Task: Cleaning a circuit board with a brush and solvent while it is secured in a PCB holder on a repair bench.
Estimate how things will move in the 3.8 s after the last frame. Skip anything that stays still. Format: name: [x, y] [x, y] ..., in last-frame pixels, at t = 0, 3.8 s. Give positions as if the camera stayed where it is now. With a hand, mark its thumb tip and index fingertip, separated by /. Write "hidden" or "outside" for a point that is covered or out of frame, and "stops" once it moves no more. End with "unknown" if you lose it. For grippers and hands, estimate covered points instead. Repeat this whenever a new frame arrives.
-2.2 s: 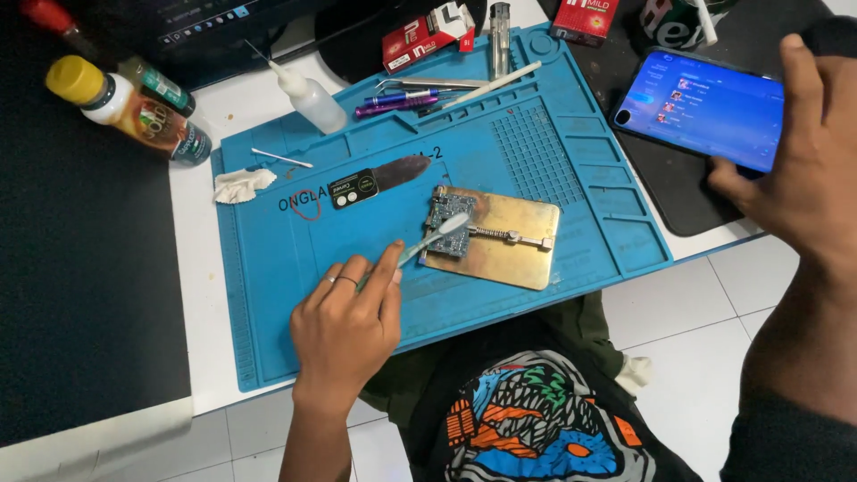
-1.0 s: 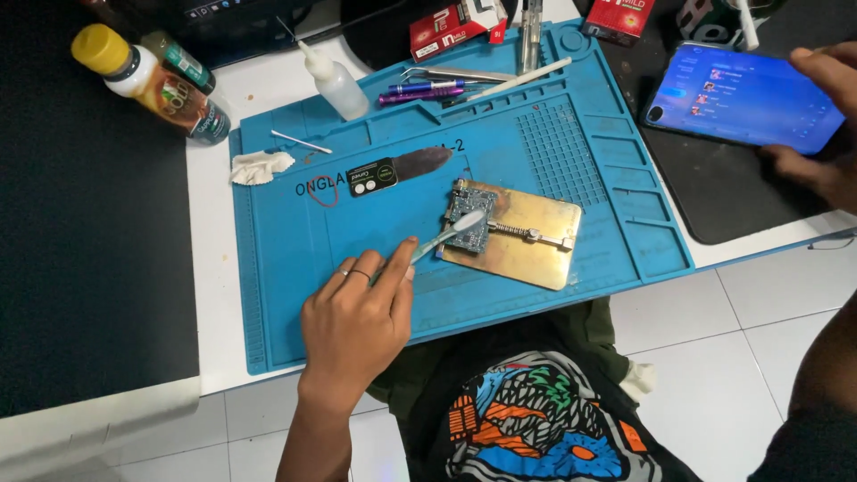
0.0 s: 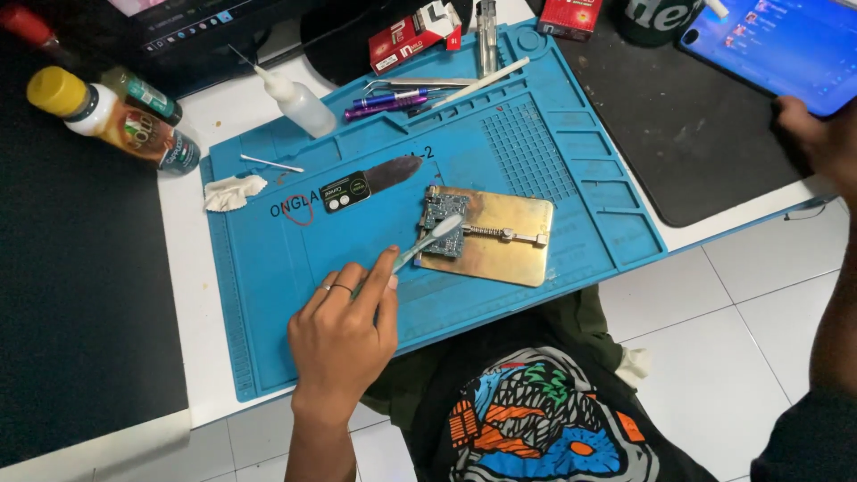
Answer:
right hand: [786, 96]/[801, 82] [777, 25]/outside

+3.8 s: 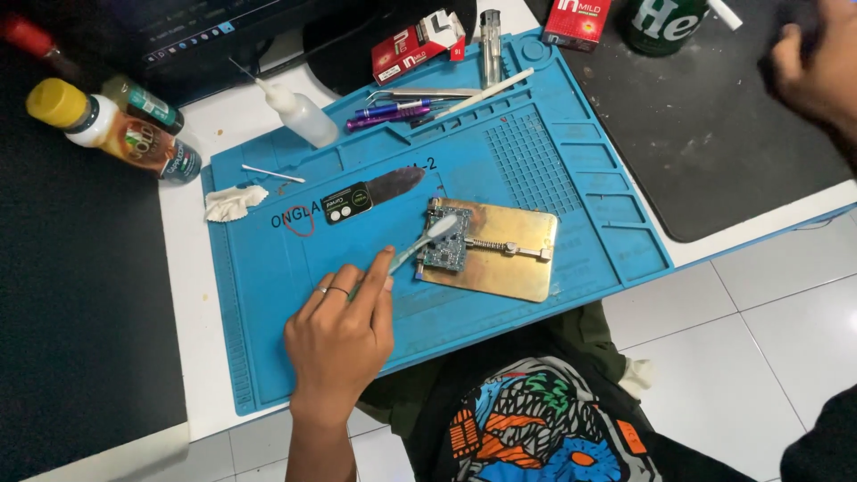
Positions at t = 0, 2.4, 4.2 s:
left hand: [380, 279]/[390, 251] [392, 285]/[401, 255] [396, 289]/[404, 259]
right hand: [786, 28]/[801, 1] [815, 6]/outside [795, 12]/[791, 21]

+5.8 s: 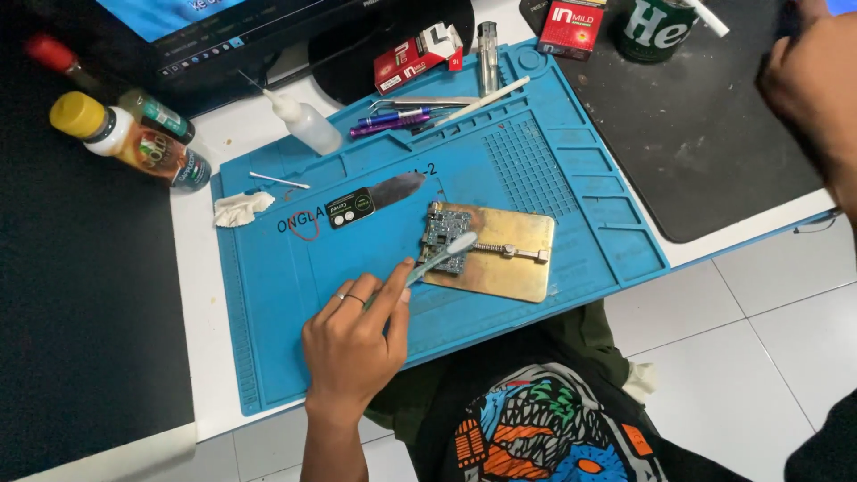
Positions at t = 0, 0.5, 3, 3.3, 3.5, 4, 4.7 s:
green and white toothbrush: [430, 264] [435, 269] [416, 261] [422, 266] [417, 257] [415, 255] [426, 247]

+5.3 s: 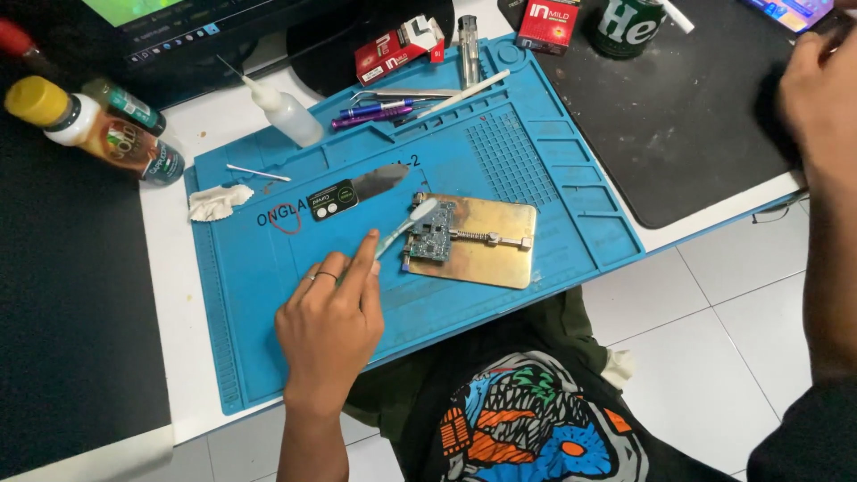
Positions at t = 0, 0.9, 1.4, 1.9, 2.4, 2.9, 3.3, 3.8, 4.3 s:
green and white toothbrush: [395, 236] [392, 243] [400, 248] [396, 244] [403, 252] [409, 254] [394, 246] [406, 253] [399, 246]
left hand: [371, 270]/[378, 236] [363, 276]/[368, 248] [370, 279]/[378, 253] [367, 277]/[374, 251] [369, 282]/[378, 255] [372, 283]/[380, 256] [366, 278]/[373, 251] [372, 282]/[382, 251] [367, 282]/[374, 251]
right hand: [818, 32]/[833, 11] [790, 36]/[824, 16] [782, 32]/[812, 13] [750, 50]/[783, 14] [739, 43]/outside [738, 39]/outside [743, 33]/outside [749, 32]/[783, 13] [787, 28]/[808, 10]

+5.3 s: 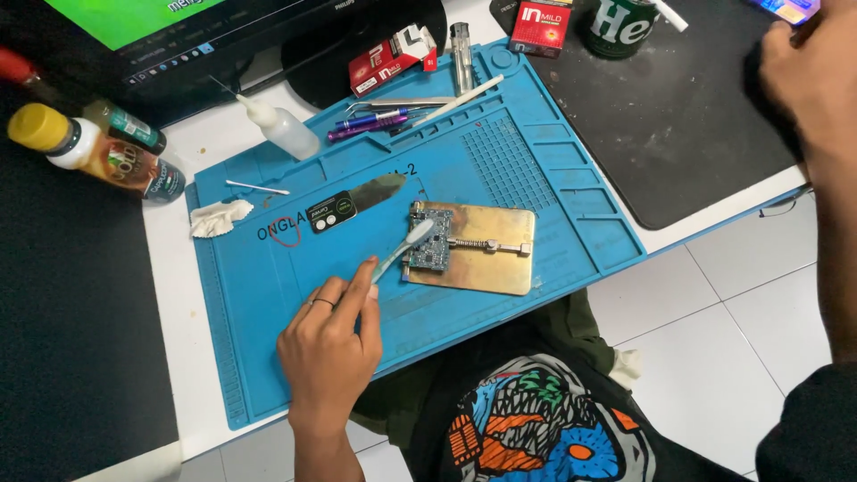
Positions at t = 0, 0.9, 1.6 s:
right hand: [785, 19]/[796, 16] [770, 21]/[794, 3] [747, 28]/[757, 0]

